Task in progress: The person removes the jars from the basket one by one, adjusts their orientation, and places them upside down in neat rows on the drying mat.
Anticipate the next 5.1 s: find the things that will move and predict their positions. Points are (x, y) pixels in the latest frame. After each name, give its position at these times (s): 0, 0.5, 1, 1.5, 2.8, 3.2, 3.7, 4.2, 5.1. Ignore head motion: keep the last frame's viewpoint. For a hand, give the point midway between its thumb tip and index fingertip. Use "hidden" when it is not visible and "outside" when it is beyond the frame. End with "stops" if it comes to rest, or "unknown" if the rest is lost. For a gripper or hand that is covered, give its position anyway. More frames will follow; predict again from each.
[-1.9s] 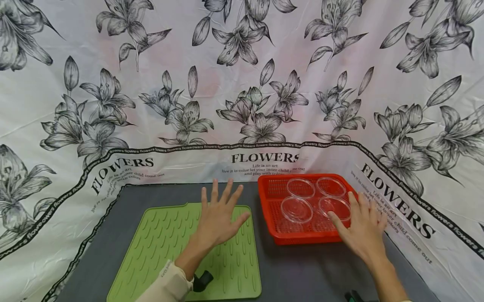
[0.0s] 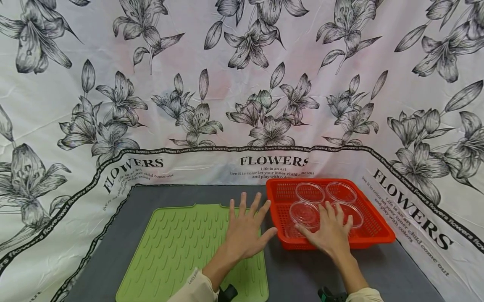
clear plastic jar: (302, 221) (302, 221) (302, 219) (306, 216) (296, 211) (291, 213) (285, 219) (279, 221) (273, 224)
left hand: (276, 212) (275, 210) (273, 211) (273, 210) (274, 202) (275, 207) (275, 211) (275, 216) (273, 218)
right hand: (312, 213) (309, 214) (311, 212) (313, 208) (300, 202) (295, 205) (290, 210) (283, 215) (277, 215)

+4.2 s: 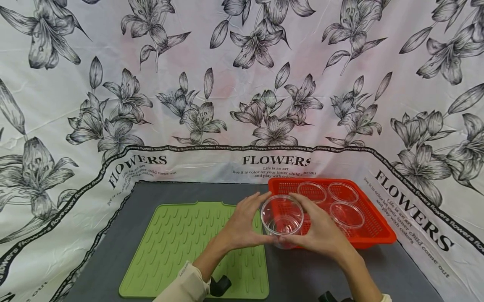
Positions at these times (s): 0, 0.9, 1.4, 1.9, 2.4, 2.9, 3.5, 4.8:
clear plastic jar: (283, 221) (277, 223) (270, 217) (268, 210) (265, 207) (266, 206) (268, 208) (259, 207)
left hand: (279, 215) (277, 217) (268, 212) (261, 206) (255, 204) (255, 205) (254, 210) (244, 216)
right hand: (287, 214) (281, 215) (286, 210) (290, 210) (287, 210) (281, 213) (280, 211) (277, 203)

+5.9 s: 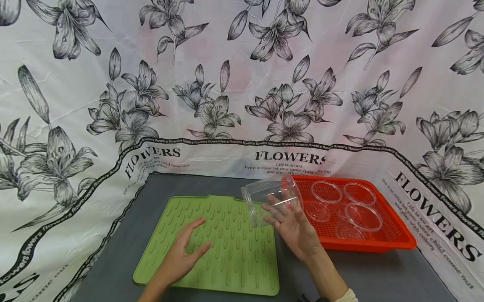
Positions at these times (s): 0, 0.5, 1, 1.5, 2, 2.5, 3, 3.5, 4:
clear plastic jar: (272, 200) (259, 198) (234, 200) (220, 201) (209, 202) (200, 201) (193, 203) (189, 204) (188, 205)
left hand: (213, 229) (188, 254) (188, 270) stops
right hand: (290, 195) (280, 193) (251, 195) (234, 195) (221, 194) (209, 191) (200, 191) (196, 192) (196, 194)

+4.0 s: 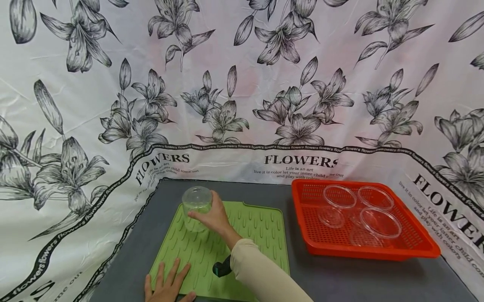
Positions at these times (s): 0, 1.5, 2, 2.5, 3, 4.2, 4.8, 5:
right hand: (205, 199) (206, 202) (216, 201) (227, 199) (242, 195) (305, 191) (343, 197) (360, 200)

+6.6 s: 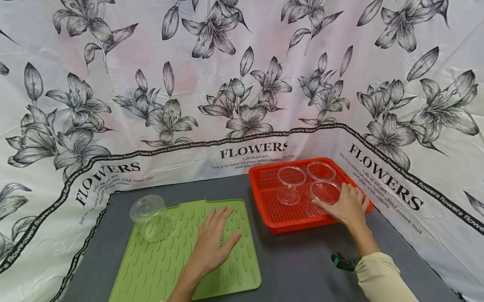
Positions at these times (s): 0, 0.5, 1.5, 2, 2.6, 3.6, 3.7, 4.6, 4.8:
clear plastic jar: (322, 199) (322, 199) (323, 197) (322, 191) (317, 186) (298, 188) (295, 190) (269, 210) (263, 214)
right hand: (331, 191) (330, 194) (330, 191) (330, 181) (325, 175) (305, 179) (302, 180) (274, 200) (269, 204)

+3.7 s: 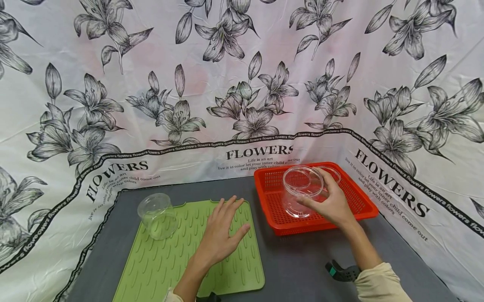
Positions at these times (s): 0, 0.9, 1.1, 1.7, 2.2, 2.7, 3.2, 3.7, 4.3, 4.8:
clear plastic jar: (302, 192) (275, 211) (270, 215) (257, 226) (253, 229) (250, 230) (241, 220) stops
left hand: (250, 211) (252, 212) (253, 213) (251, 219) (250, 220) (249, 222) (237, 215) (235, 214) (235, 220) (229, 221)
right hand: (308, 182) (281, 201) (276, 205) (262, 217) (259, 219) (256, 219) (265, 212) (261, 218) (260, 220) (262, 212)

